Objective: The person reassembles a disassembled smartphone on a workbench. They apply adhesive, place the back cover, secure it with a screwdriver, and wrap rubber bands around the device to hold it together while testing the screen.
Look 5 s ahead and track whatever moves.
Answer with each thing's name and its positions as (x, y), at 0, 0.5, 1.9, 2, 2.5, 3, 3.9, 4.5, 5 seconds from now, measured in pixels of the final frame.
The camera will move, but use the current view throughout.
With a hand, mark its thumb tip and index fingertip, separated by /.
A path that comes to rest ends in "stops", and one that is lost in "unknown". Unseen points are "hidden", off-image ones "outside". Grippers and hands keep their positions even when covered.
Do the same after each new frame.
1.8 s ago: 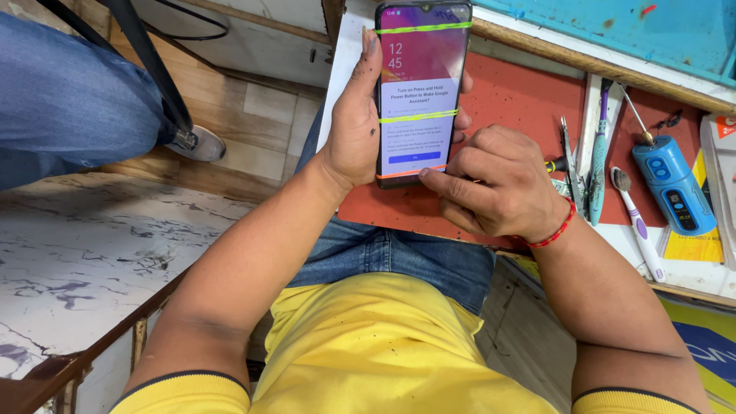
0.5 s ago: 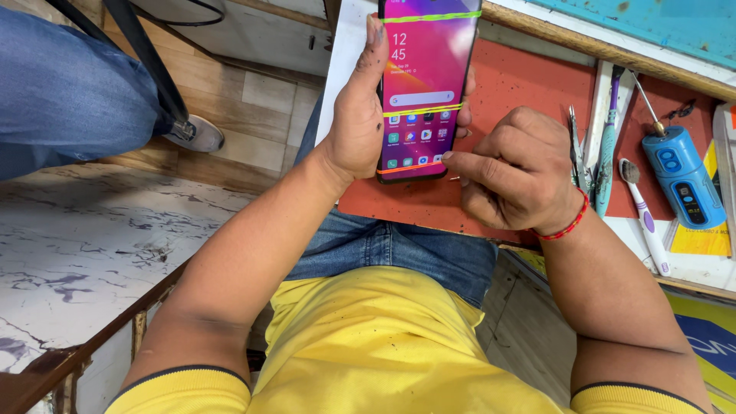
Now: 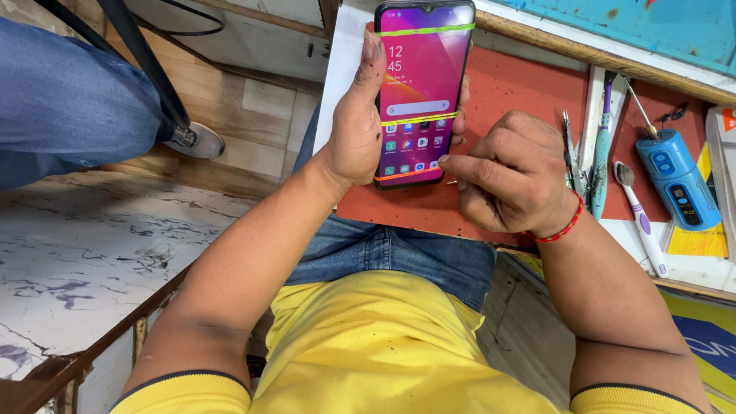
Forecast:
left hand: (360, 39)/(449, 59) (364, 35)/(451, 61) (358, 38)/(447, 61) (357, 36)/(447, 61) (355, 22)/(459, 41) (354, 30)/(453, 45) (359, 33)/(453, 47) (360, 33)/(453, 47) (368, 37)/(455, 53)
right hand: (468, 173)/(445, 163) (471, 172)/(449, 161) (477, 149)/(463, 134) (483, 131)/(476, 115) (488, 115)/(480, 101) (492, 123)/(485, 108) (489, 142)/(474, 129) (488, 142)/(475, 130) (487, 141)/(481, 113)

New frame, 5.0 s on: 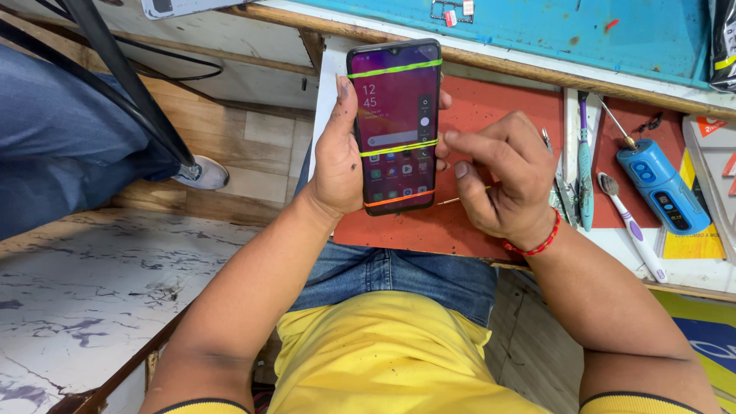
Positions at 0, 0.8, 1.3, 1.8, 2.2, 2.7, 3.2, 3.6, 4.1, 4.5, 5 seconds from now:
black smartphone with rubber bands: (396, 128) (403, 133) (408, 134) (409, 134) (412, 133) (406, 132) (403, 129) (402, 128) (389, 124) (400, 120) (435, 120)
left hand: (336, 78)/(422, 82) (351, 88)/(428, 91) (356, 90)/(433, 102) (360, 90)/(435, 97) (363, 87)/(424, 94) (356, 86)/(433, 91) (349, 77)/(431, 69) (347, 74)/(428, 66) (323, 84)/(411, 68) (295, 89)/(394, 57) (401, 119)/(388, 70)
right hand: (463, 161)/(452, 137) (467, 159)/(465, 125) (458, 161)/(449, 121) (455, 161)/(445, 132) (460, 146)/(462, 99) (491, 127)/(486, 112) (468, 151)/(471, 150) (463, 164)/(479, 170) (381, 227)/(429, 121) (428, 185)/(442, 98) (486, 163)/(476, 90)

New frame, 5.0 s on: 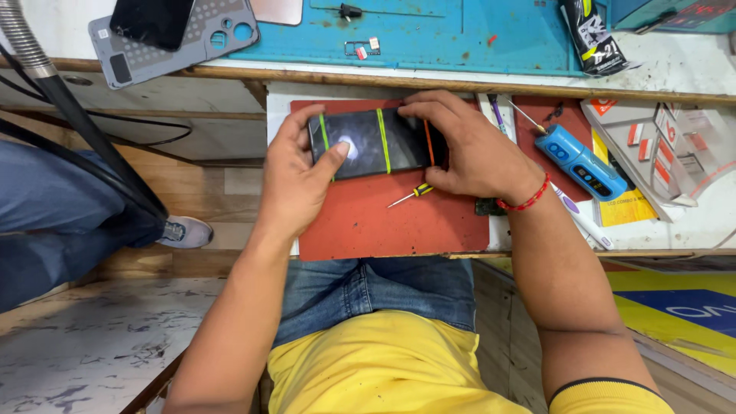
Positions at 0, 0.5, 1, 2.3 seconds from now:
small yellow and black screwdriver: (420, 191) (420, 191) (420, 191) (448, 202)
left hand: (347, 146)/(329, 106) (347, 167)/(319, 126) (360, 183)/(327, 122) (350, 172)/(326, 133)
right hand: (430, 171)/(404, 111) (431, 178)/(411, 119) (417, 158)/(411, 114) (473, 205)/(473, 197)

